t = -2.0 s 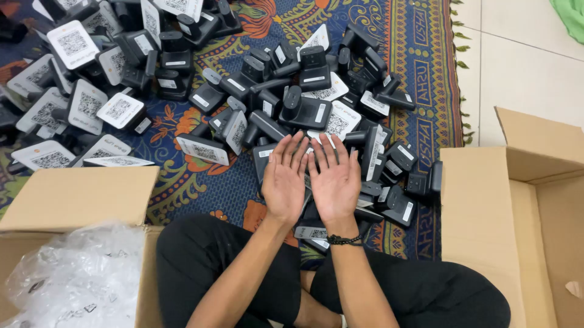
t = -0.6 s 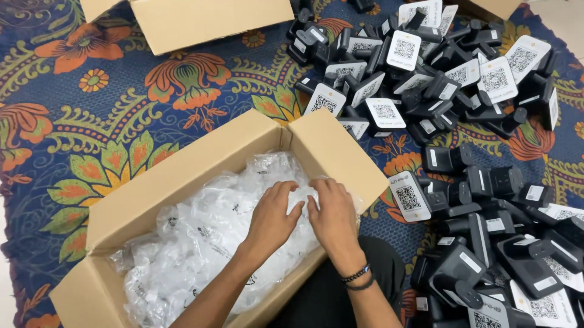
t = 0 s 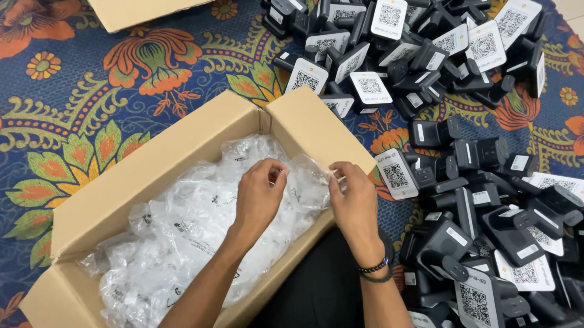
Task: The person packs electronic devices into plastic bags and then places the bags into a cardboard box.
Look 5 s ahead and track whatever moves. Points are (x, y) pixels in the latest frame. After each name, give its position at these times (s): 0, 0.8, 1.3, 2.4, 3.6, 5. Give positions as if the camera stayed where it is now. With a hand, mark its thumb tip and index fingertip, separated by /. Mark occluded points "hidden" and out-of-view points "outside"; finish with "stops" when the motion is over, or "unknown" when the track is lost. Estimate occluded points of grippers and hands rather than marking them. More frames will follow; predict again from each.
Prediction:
clear plastic bag: (308, 182) (443, 201) (573, 259) (544, 257) (540, 249) (494, 229)
black QR code device: (477, 299) (477, 299) (477, 299) (505, 283) (553, 326) (503, 271)
left hand: (285, 171)/(282, 170) (432, 181)/(427, 179) (560, 246)/(554, 241) (525, 232)/(518, 225) (531, 275)/(534, 273) (538, 306)/(548, 304)
right hand: (331, 178)/(334, 167) (479, 194)/(484, 191) outside (496, 293)/(507, 290) outside/(576, 327) (514, 301)/(518, 290)

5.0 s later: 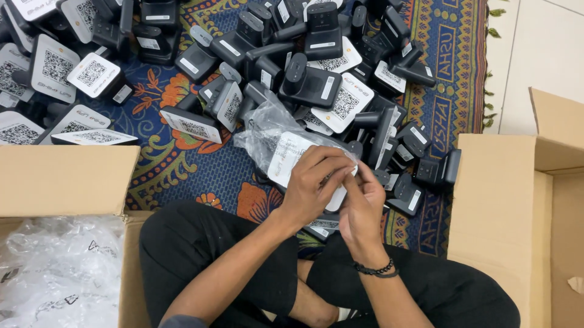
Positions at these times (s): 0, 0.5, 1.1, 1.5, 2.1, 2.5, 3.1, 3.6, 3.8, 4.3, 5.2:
clear plastic bag: (278, 137) (322, 135) (336, 157) (355, 161) (360, 174) (327, 168) (314, 161) (325, 169) (331, 168) (317, 155) (318, 150)
black QR code device: (308, 166) (330, 149) (326, 149) (341, 144) (332, 175) (322, 164) (316, 169) (325, 178) (331, 177) (320, 165) (320, 158)
left hand: (345, 171)/(347, 163) (362, 199)/(368, 190) (383, 233)/(387, 225) (332, 168)/(326, 147) (331, 166)/(323, 134) (290, 153)/(326, 157) (287, 139)/(338, 143) (315, 162)/(334, 166) (320, 166)/(336, 164) (314, 157)/(337, 155) (308, 149)/(324, 146)
right hand: (346, 172)/(346, 157) (368, 168)/(355, 158) (359, 178)/(351, 158) (367, 168)/(375, 135) (349, 189)/(383, 134) (325, 222)/(319, 181) (326, 187)/(333, 182) (346, 182)/(363, 161) (350, 180)/(360, 168) (326, 184)/(325, 171) (319, 198)/(327, 156)

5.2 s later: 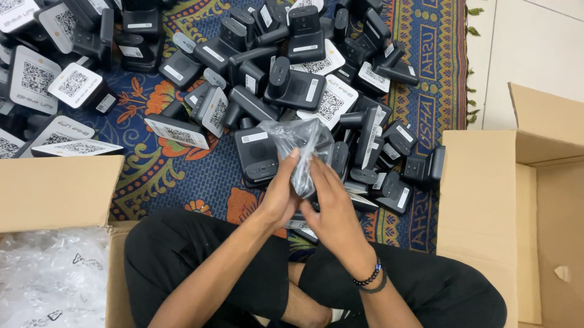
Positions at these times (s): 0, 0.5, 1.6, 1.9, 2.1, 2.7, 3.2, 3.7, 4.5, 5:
clear plastic bag: (301, 153) (330, 148) (426, 149) (527, 164) outside outside (551, 181) (546, 171) (539, 170) (541, 171)
black QR code device: (305, 160) (330, 154) (432, 150) (530, 165) outside outside (548, 182) (541, 173) stops
left hand: (292, 153)/(308, 149) (280, 140)/(268, 123) (387, 159)/(414, 159) (490, 166)/(474, 145) (555, 180)/(539, 137) outside (553, 169)/(574, 163) (548, 178)/outside (550, 177)/outside (537, 196)/(570, 179)
right hand: (305, 201)/(309, 159) (341, 171)/(341, 151) (440, 172)/(446, 148) (539, 185)/(561, 165) outside outside (523, 188)/(546, 178) (508, 185)/(529, 170) (523, 195)/(546, 174) (531, 190)/(558, 179)

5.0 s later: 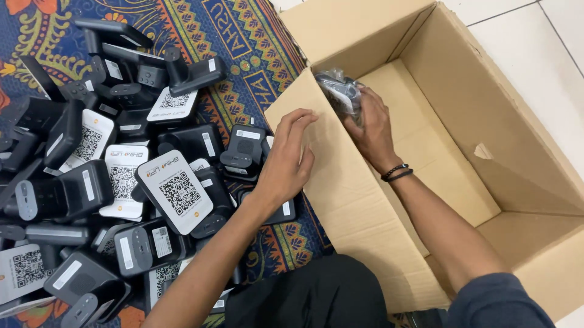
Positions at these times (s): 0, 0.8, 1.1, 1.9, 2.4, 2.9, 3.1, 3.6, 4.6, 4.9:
clear plastic bag: (339, 93) (355, 112) (343, 88) (345, 92) (338, 88) (332, 82) (336, 82) (329, 64) stops
black QR code device: (339, 95) (355, 112) (343, 88) (345, 94) (336, 88) (330, 84) (334, 83) (328, 65) stops
left hand: (307, 151)/(315, 116) (337, 143)/(336, 99) (342, 143)/(338, 95) (334, 144)/(330, 98) (330, 145)/(332, 97) (328, 145)/(329, 93) (322, 146)/(328, 95) (301, 176)/(310, 147) (17, 256)/(20, 233) outside
right hand: (345, 117)/(356, 92) (335, 87)/(349, 93) (338, 92)/(345, 84) (347, 105)/(361, 91) (342, 119)/(341, 99) (340, 116)/(333, 98) (348, 116)/(338, 96) (367, 120)/(367, 97) (31, 237)/(22, 225) outside

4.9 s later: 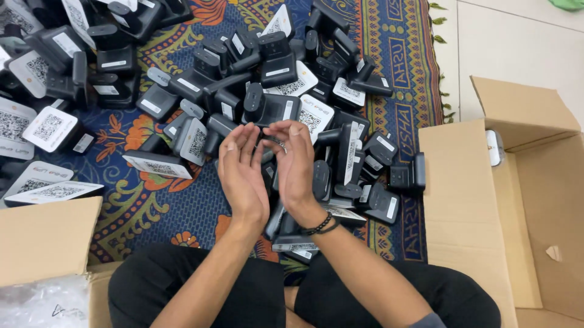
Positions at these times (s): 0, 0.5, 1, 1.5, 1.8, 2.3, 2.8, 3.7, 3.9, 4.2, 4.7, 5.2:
clear plastic bag: hidden hidden hidden outside outside outside (9, 276) (293, 148) (289, 134) (269, 96) (279, 122) (271, 119)
black QR code device: (348, 150) (348, 150) (348, 150) (348, 150) (348, 150) (348, 150) (348, 150) (336, 144) (333, 143) (329, 141) (325, 140) (303, 175)
left hand: (231, 144)/(241, 127) (94, 209)/(105, 184) outside outside outside outside outside (246, 124)/(250, 126) (237, 124)/(240, 123) (250, 143)/(233, 109) (256, 140)/(249, 136) (248, 133)/(238, 143)
right hand: (296, 129)/(278, 127) (161, 169)/(149, 166) outside outside outside outside/(24, 318) (42, 252)/(40, 235) (337, 128)/(335, 121) (348, 120)/(349, 109) (322, 139)/(343, 124) (320, 147)/(338, 117) (316, 175)/(298, 154)

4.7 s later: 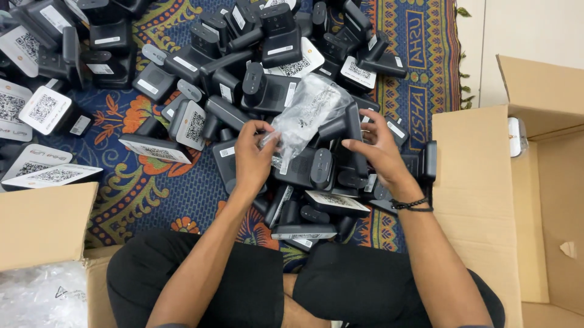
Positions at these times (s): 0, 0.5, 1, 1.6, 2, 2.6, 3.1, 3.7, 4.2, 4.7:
clear plastic bag: (304, 117) (296, 114) (312, 109) (305, 91) (278, 105) (293, 110) (291, 105) (281, 102) (252, 91) (224, 151)
black QR code device: (350, 135) (327, 175) (312, 188) (337, 166) (333, 161) (355, 142) (366, 136) (334, 132) (324, 125) (306, 143)
left hand: (277, 136)/(270, 130) (270, 128)/(259, 139) (287, 138)/(265, 151) (303, 150)/(284, 111) (256, 125)/(255, 112) (289, 136)/(284, 148) (308, 148)/(309, 148) (303, 150)/(287, 149) (284, 141)/(276, 139) (280, 142)/(286, 124)
right hand: (347, 145)/(367, 111) (348, 180)/(325, 153) (335, 203)/(304, 167) (358, 180)/(336, 145) (351, 193)/(324, 127) (350, 170)/(375, 142) (349, 154)/(399, 123) (355, 180)/(368, 101) (330, 149)/(358, 118) (299, 173)/(333, 123)

